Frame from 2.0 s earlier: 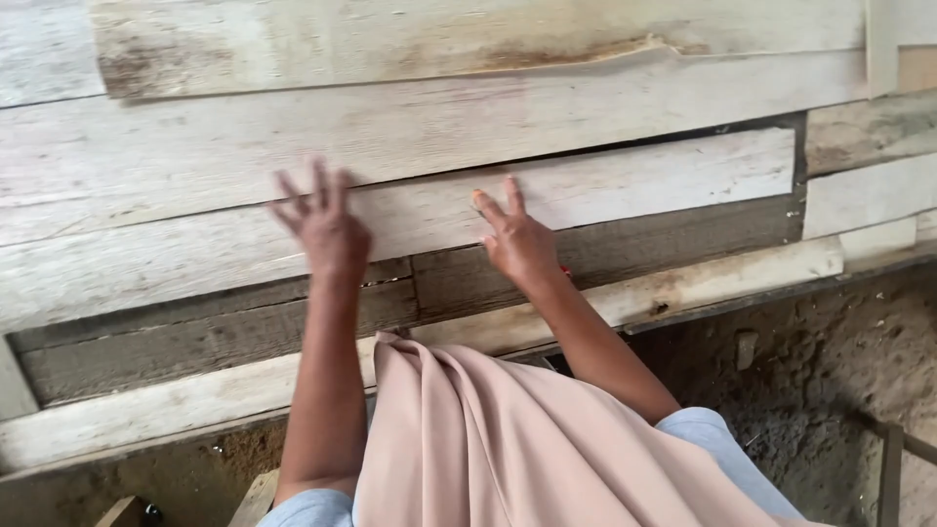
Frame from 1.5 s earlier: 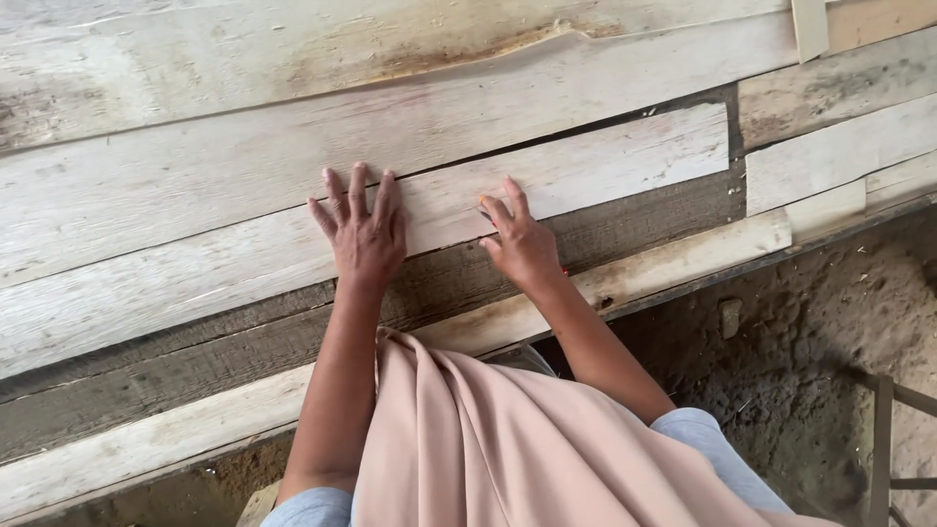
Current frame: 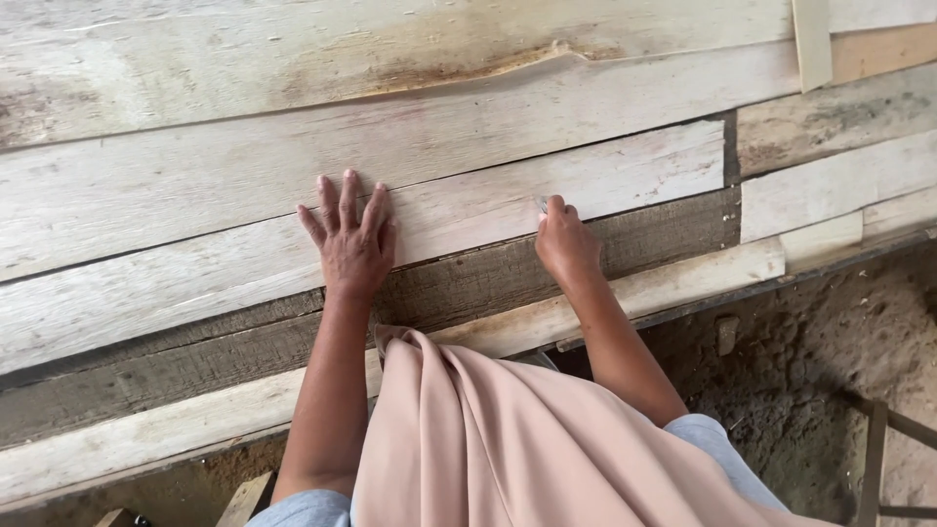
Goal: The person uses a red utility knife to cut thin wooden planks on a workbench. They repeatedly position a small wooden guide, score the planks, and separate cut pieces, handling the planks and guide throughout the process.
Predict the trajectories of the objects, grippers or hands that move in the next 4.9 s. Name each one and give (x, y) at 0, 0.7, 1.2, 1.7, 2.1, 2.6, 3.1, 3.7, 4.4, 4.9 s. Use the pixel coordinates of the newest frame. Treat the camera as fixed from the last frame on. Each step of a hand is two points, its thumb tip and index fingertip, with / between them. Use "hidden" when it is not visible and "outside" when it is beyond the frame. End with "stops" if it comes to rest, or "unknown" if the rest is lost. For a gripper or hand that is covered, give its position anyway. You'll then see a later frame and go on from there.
red utility knife: (546, 214) (527, 204) (444, 218) (446, 215) (444, 216) (442, 219) (462, 231) (463, 269) (428, 316) (369, 276)
thin whitish wooden plank: (366, 234) (329, 249) (322, 251) (315, 250) (304, 251) (323, 249) (366, 239) (374, 238) (340, 253) (324, 255)
left hand: (392, 224)/(384, 184) (396, 224)/(384, 188) (280, 243)/(232, 227) (192, 282)/(133, 305) (185, 283)/(129, 303) (308, 243)/(275, 212) (342, 240)/(314, 207) (344, 244)/(311, 208) (321, 287)/(283, 239) (323, 289)/(301, 231)
right hand: (547, 223)/(549, 219) (516, 213)/(522, 199) (427, 244)/(419, 195) (428, 241)/(425, 191) (426, 242)/(422, 193) (426, 247)/(419, 194) (441, 245)/(436, 200) (459, 283)/(464, 270) (402, 289)/(419, 281) (349, 250)/(359, 244)

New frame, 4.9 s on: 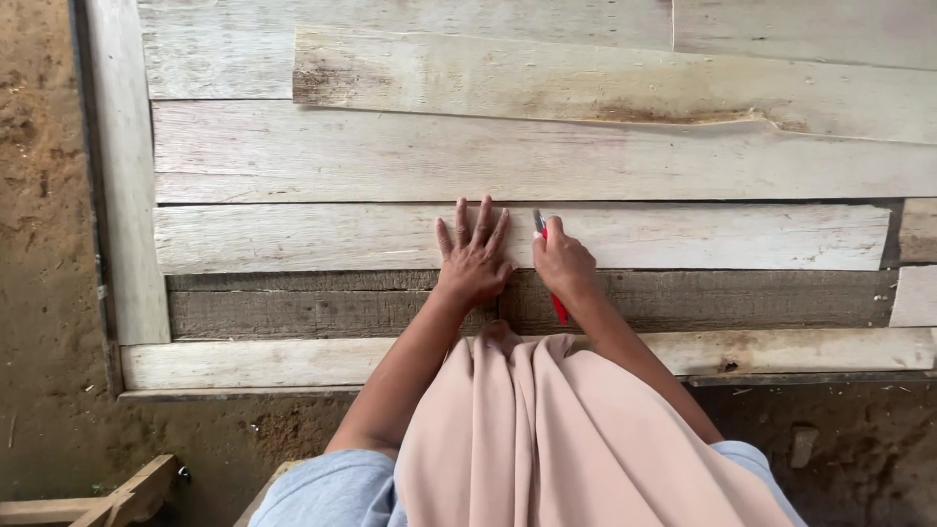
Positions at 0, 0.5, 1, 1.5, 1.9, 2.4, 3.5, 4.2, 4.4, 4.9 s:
red utility knife: (549, 263) (540, 254) (538, 256) (534, 255) (531, 261) (544, 271) outside outside (834, 239) (564, 287)
small wooden guide strip: outside outside outside outside outside outside outside outside (814, 152) (521, 219)
thin whitish wooden plank: (512, 237) (502, 236) (507, 234) (497, 235) (490, 236) (488, 232) (538, 226) stops
left hand: (511, 264)/(506, 211) (508, 265)/(506, 208) (500, 264)/(505, 209) (503, 265)/(504, 207) (495, 259)/(504, 207) (497, 258)/(502, 205) outside outside (800, 199)/(789, 169) (502, 253)/(498, 220)
right hand: (541, 235)/(544, 234) (533, 224)/(536, 224) (527, 230)/(535, 228) (527, 227)/(532, 227) (519, 224)/(526, 225) (534, 244)/(536, 244) outside (922, 210)/outside (811, 240)/(826, 204) (542, 298)/(542, 274)

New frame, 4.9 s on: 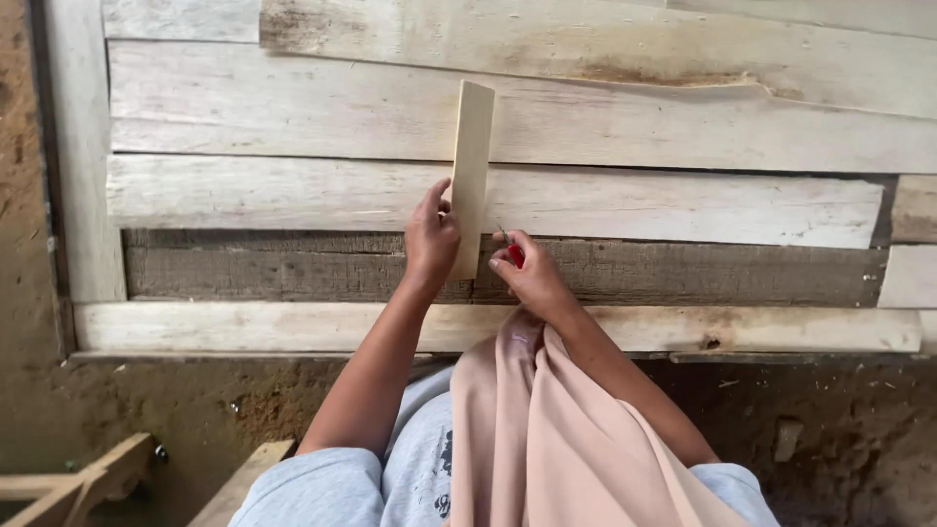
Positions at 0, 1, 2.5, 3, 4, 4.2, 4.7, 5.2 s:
red utility knife: (515, 255) (500, 252) (486, 236) (513, 216) (499, 260) (496, 270) (502, 221) (508, 232)
left hand: (450, 216)/(448, 181) (480, 216)/(473, 167) (472, 223)/(471, 169) (475, 221)/(476, 167) stops
right hand: (492, 265)/(494, 240) (489, 261)/(494, 216) (465, 257)/(494, 221) (505, 222)/(512, 213) (486, 226)/(502, 219) (488, 259)/(500, 258) (490, 194)/(502, 192) (491, 197)/(503, 196)

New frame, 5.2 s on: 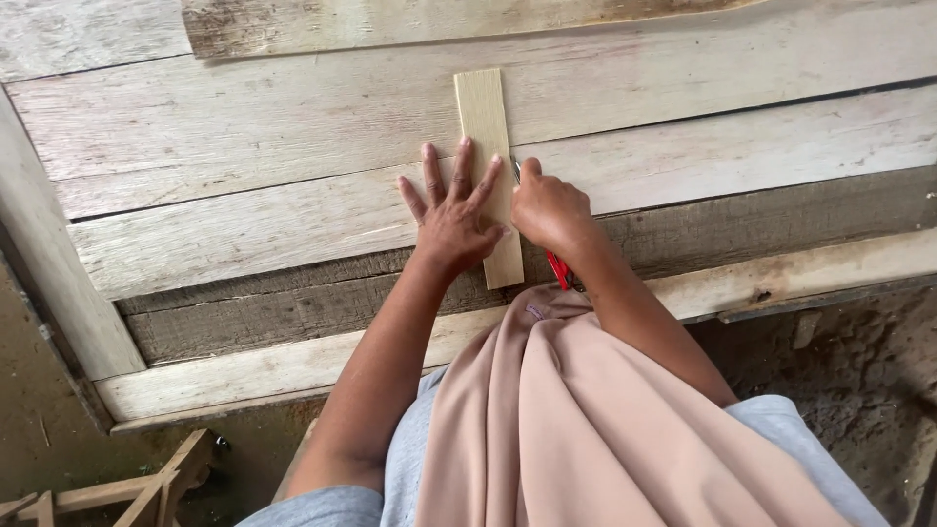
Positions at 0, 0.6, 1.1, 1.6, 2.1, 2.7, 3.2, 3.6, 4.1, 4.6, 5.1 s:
red utility knife: (540, 225) (542, 287) (537, 220) (540, 227) (535, 274) (525, 263) (547, 212) (716, 182) (879, 158) (886, 157) outside
small wooden guide strip: (489, 177) (487, 176) (487, 175) (489, 178) (489, 177) (474, 175) (371, 154) (383, 174) stops
thin whitish wooden plank: (512, 184) (512, 184) (512, 184) (512, 184) (512, 184) (512, 184) (512, 184) (512, 184) (731, 162) (718, 153) (728, 161)
left hand: (502, 230)/(499, 157) (506, 230)/(499, 158) (500, 231)/(499, 154) (501, 234)/(499, 157) (508, 233)/(503, 158) (437, 214)/(421, 153) (372, 189)/(345, 165) (575, 218)/(572, 177) (809, 185)/(820, 124) (801, 178)/(822, 124) (808, 197)/(855, 118)
right hand: (517, 190)/(528, 183) (527, 256)/(537, 246) (521, 194)/(530, 189) (519, 189)/(527, 182) (529, 270)/(543, 249) (489, 273)/(525, 243) (539, 211)/(541, 204) (712, 192)/(719, 174) (869, 165)/(884, 128) (882, 161)/(890, 124) outside

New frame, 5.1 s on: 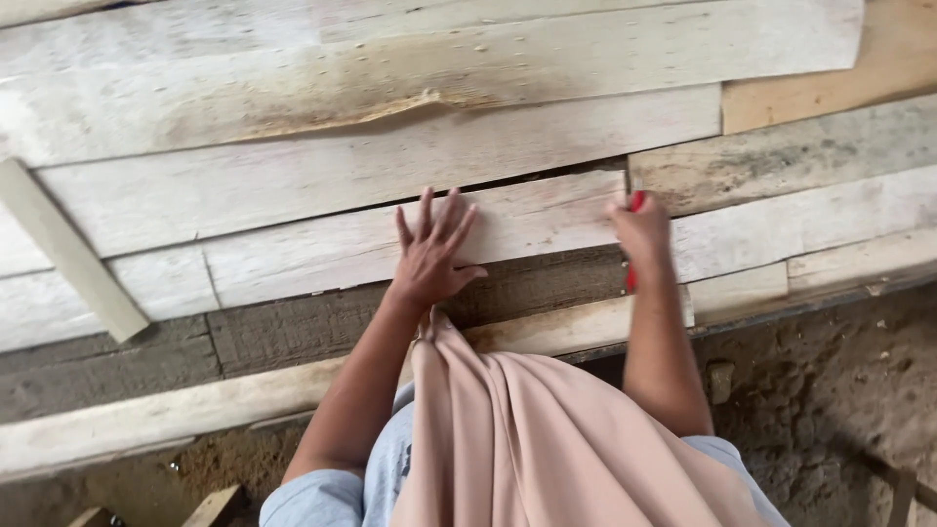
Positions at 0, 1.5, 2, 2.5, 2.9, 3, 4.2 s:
red utility knife: (634, 234) (729, 350) (323, 311) (275, 253) (193, 285) (191, 287) (499, 346)
small wooden guide strip: (72, 250) (72, 250) (72, 250) (72, 250) (72, 250) (72, 250) (494, 250)
thin whitish wooden plank: (417, 242) (483, 276) (424, 251) (432, 286) (352, 310) (350, 306) (367, 285)
shorter whitish plank piece: (80, 297) (49, 309) (23, 325) (38, 313) (1, 331) outside (104, 312)
left hand: (478, 272)/(478, 206) (217, 286)/(208, 260) (184, 301)/(205, 270) (203, 294)/(203, 283) (130, 309)/(144, 295) (119, 312)/(126, 300) (406, 313)/(393, 239)
right hand: (610, 207)/(623, 207) (750, 243)/(754, 301) (296, 322)/(278, 284) (252, 276)/(263, 262) (173, 308)/(188, 299) (169, 310)/(185, 301) (466, 347)/(503, 318)

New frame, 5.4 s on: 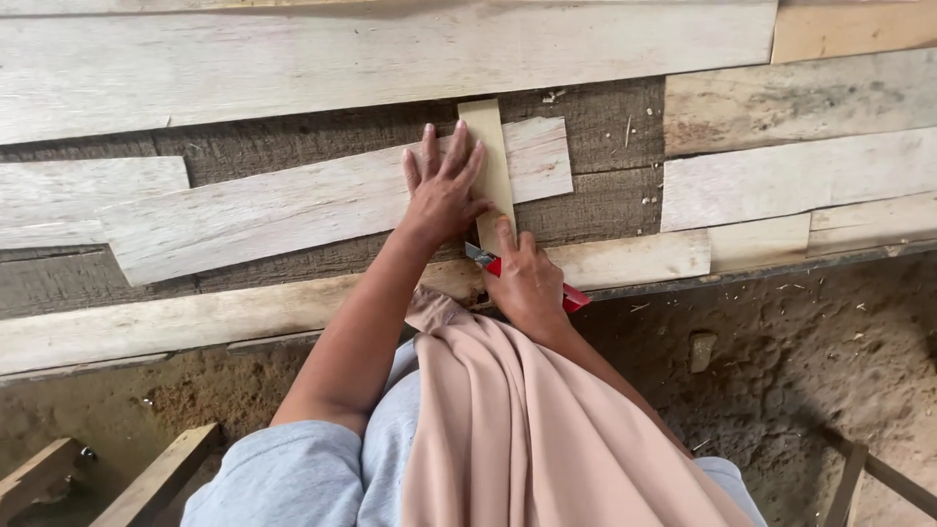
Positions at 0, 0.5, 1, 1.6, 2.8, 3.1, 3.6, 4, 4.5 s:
red utility knife: (520, 275) (519, 275) (520, 271) (639, 192) (514, 181) (517, 201) (524, 234) (533, 241) (514, 170)
small wooden guide strip: (489, 179) (487, 179) (489, 177) (486, 203) stops
left hand: (494, 209)/(483, 146) (496, 208)/(483, 143) (497, 208)/(483, 144) (492, 212)/(487, 151) (494, 228)/(487, 147) stops
right hand: (481, 273)/(500, 221) (488, 271)/(502, 216) (490, 272)/(504, 217) (626, 168)/(632, 153) (498, 159)/(509, 155) (498, 164)/(506, 161) (515, 223)/(521, 217) (529, 239)/(537, 222) (499, 159)/(509, 157)

